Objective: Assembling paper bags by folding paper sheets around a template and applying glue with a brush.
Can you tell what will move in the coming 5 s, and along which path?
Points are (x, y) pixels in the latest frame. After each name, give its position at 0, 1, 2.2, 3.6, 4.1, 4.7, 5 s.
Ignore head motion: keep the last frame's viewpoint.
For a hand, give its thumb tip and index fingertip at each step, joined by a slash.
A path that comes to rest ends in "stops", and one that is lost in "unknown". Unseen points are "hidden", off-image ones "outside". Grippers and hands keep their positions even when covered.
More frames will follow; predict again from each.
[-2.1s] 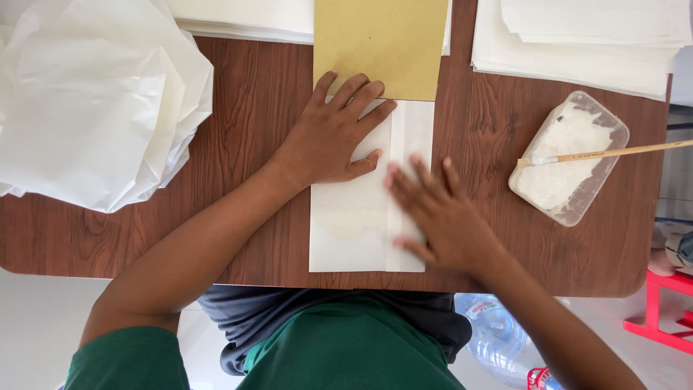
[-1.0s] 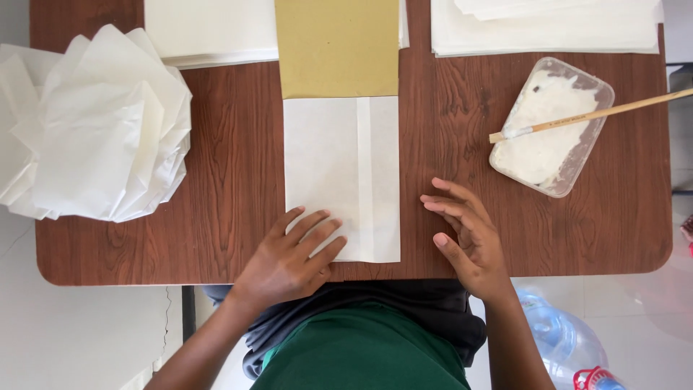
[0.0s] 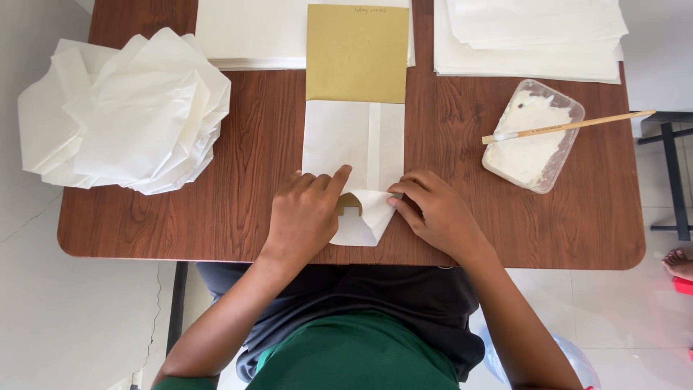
white paper bag: (354, 173) (354, 160) (354, 152) (352, 158) (351, 163) (350, 155) (350, 155)
left hand: (328, 195)/(344, 170) (350, 157)/(346, 156) (341, 159)/(354, 142) (330, 188)/(324, 165) (312, 200)/(301, 193) (331, 160)/(353, 140) (332, 163)/(354, 138)
right hand: (395, 196)/(391, 190) (365, 155)/(370, 161) (365, 148)/(371, 149) (394, 199)/(399, 183) (395, 201)/(397, 193) (391, 181)/(372, 158) (389, 181)/(365, 156)

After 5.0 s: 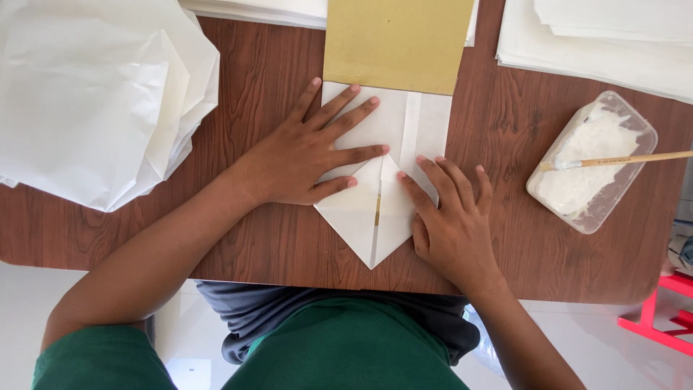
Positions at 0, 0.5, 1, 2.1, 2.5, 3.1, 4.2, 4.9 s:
left hand: (359, 181)/(391, 149) (357, 181)/(385, 144) (356, 188)/(346, 187) (344, 179)/(343, 183) (344, 181)/(338, 183) (341, 187)/(335, 190) (359, 192)/(350, 194) (355, 200)/(342, 194)
right hand: (426, 206)/(401, 174) (358, 335)/(339, 277) (403, 185)/(411, 163) (402, 184)/(403, 181) (397, 186)/(400, 187) (405, 191)/(396, 195) (390, 196)/(385, 179) (386, 207)/(380, 182)

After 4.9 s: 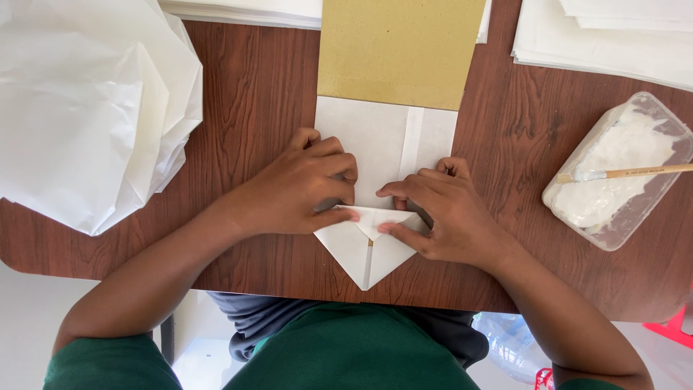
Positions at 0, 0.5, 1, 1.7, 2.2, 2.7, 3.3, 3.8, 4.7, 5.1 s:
white paper bag: (378, 186) (375, 185) (376, 186) (376, 186) (379, 190) (384, 192) (394, 194) (387, 189) (376, 177) (399, 186)
wooden glue brush: (644, 170) (644, 170) (644, 170) (644, 170) (644, 170) (644, 170) (684, 171) outside outside outside
left hand: (354, 214)/(340, 208) (352, 224)/(343, 207) (352, 224)/(342, 209) (354, 184)/(386, 172) (358, 196)/(393, 163) (363, 199)/(391, 162) (364, 198)/(393, 140) (365, 190)/(388, 132) (360, 188)/(376, 148) (376, 199)/(414, 167)
right hand: (386, 223)/(380, 197) (387, 224)/(382, 199) (375, 228)/(378, 202) (394, 194)/(398, 190) (398, 203)/(382, 193) (493, 231)/(488, 225) outside/(672, 216) outside outside outside

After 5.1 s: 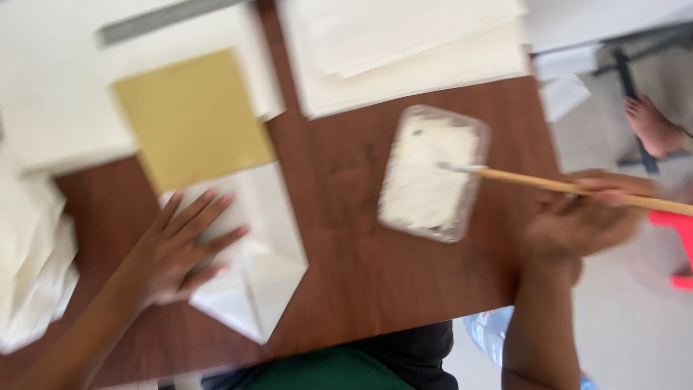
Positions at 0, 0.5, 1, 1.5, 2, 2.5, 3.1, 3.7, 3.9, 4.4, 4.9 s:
white paper bag: (240, 247) (231, 259) (221, 248) stops
wooden glue brush: (579, 190) (413, 211) (303, 276) (265, 319) (278, 312) (267, 313) (262, 320) (261, 325) (303, 286) (285, 302) (305, 287)
left hand: (224, 264)/(244, 228) (220, 283)/(235, 233) (213, 296)/(228, 226) (215, 296)/(228, 221) (215, 296)/(227, 221) (215, 300)/(222, 213) (214, 300)/(220, 214) (214, 300)/(221, 214) (214, 298)/(222, 229) stops
right hand: (624, 200)/(587, 188) (440, 206)/(432, 207) (270, 292)/(279, 268) (234, 353)/(267, 318) (247, 344)/(276, 310) (224, 344)/(268, 310) (223, 353)/(263, 318) (225, 355)/(270, 323) (291, 317)/(309, 287) (246, 307)/(286, 298) (252, 298)/(299, 278)

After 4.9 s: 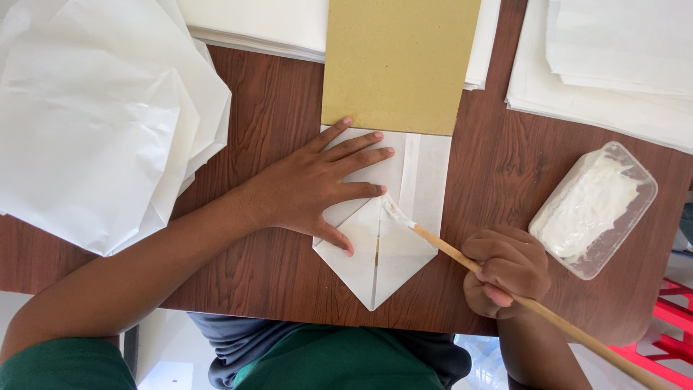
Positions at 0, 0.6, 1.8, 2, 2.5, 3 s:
wooden glue brush: (514, 296) (541, 230) (554, 242) (541, 238) (530, 255) (525, 272)
left hand: (353, 256)/(383, 191) (353, 258)/(382, 185) (355, 255)/(383, 180) (355, 256)/(386, 176) (353, 258)/(394, 159) (353, 257)/(393, 159)
right hand: (504, 299)/(495, 282) (523, 228)/(509, 221) (574, 243)/(559, 233) (538, 231)/(531, 233) (504, 250)/(499, 247) (489, 257)/(484, 258)

